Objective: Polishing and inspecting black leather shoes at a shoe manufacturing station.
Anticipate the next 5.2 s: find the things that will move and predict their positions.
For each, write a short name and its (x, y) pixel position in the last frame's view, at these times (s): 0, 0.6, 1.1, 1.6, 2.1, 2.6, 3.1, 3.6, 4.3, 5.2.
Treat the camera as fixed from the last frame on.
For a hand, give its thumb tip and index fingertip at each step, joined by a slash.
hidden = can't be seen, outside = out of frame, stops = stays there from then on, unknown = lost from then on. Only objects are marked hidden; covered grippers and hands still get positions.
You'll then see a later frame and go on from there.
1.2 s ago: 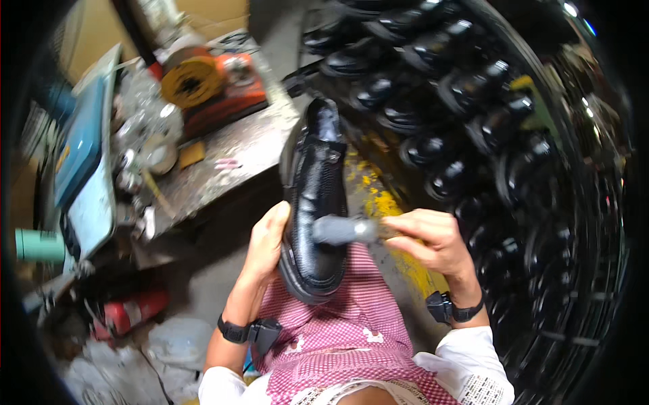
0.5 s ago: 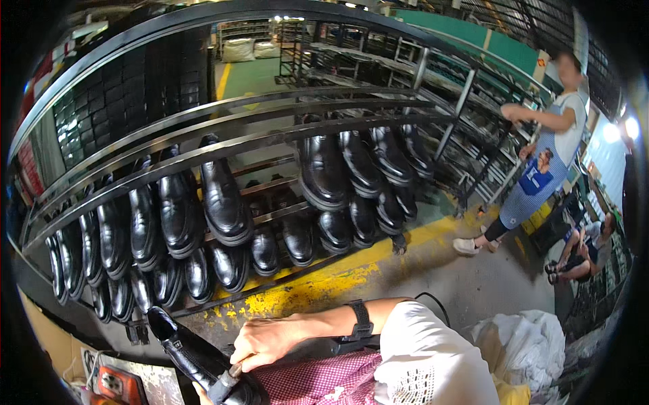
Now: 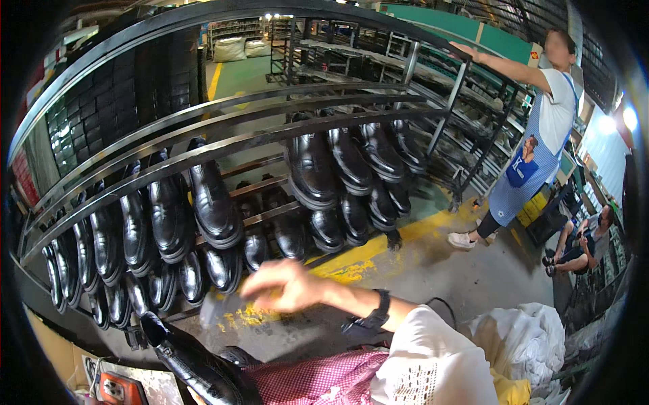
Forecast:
black leather shoe: (195, 364) (197, 364) (172, 340) (172, 350) (166, 370) (167, 359) (172, 361) (178, 335) (169, 340) (140, 299)
cloth-wrapped polishing brush: (223, 305) (354, 112) (393, 117) (194, 275) (178, 156) (373, 96) (434, 135) (198, 313) (215, 336) (176, 241)
wheeled metal rack of black shoes: (241, 192) (241, 196) (240, 197) (175, 203) (175, 211) (315, 166) (373, 173) (412, 167) stops
left hand: (192, 367)/(202, 358) (176, 352)/(190, 344) (162, 320)/(178, 315) (155, 368)/(171, 364) (159, 389)/(165, 376) (156, 377)/(166, 367) (158, 376)/(168, 366) (168, 351)/(179, 345) (164, 358)/(171, 352) (104, 327)/(117, 316)
right hand: (267, 301)/(258, 291) (350, 131)/(365, 123) (378, 142)/(393, 131) (206, 219)/(195, 187) (201, 152)/(181, 136) (372, 119)/(381, 111) (416, 152)/(425, 151) (214, 303)/(208, 298) (224, 322)/(215, 321) (183, 278)/(176, 262)

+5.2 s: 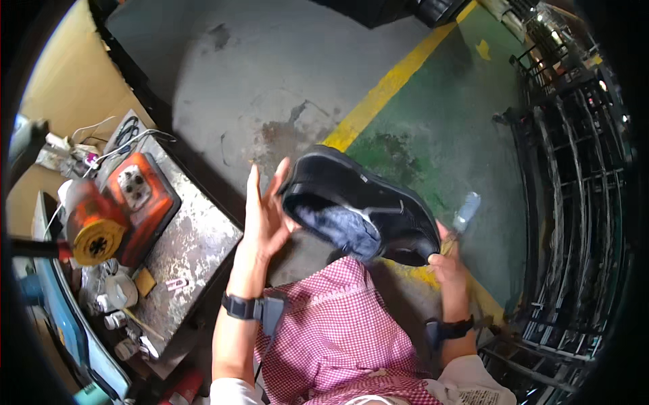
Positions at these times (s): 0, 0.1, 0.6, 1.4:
black leather shoe: (360, 208) (350, 202) (461, 174) hidden
cloth-wrapped polishing brush: (459, 223) (452, 206) (539, 202) hidden
left hand: (268, 178)/(292, 170) (284, 161)/(298, 148) (355, 85)/(363, 92) unknown
right hand: (426, 257)/(427, 221) (427, 244)/(430, 204) (525, 243)/(522, 196) unknown

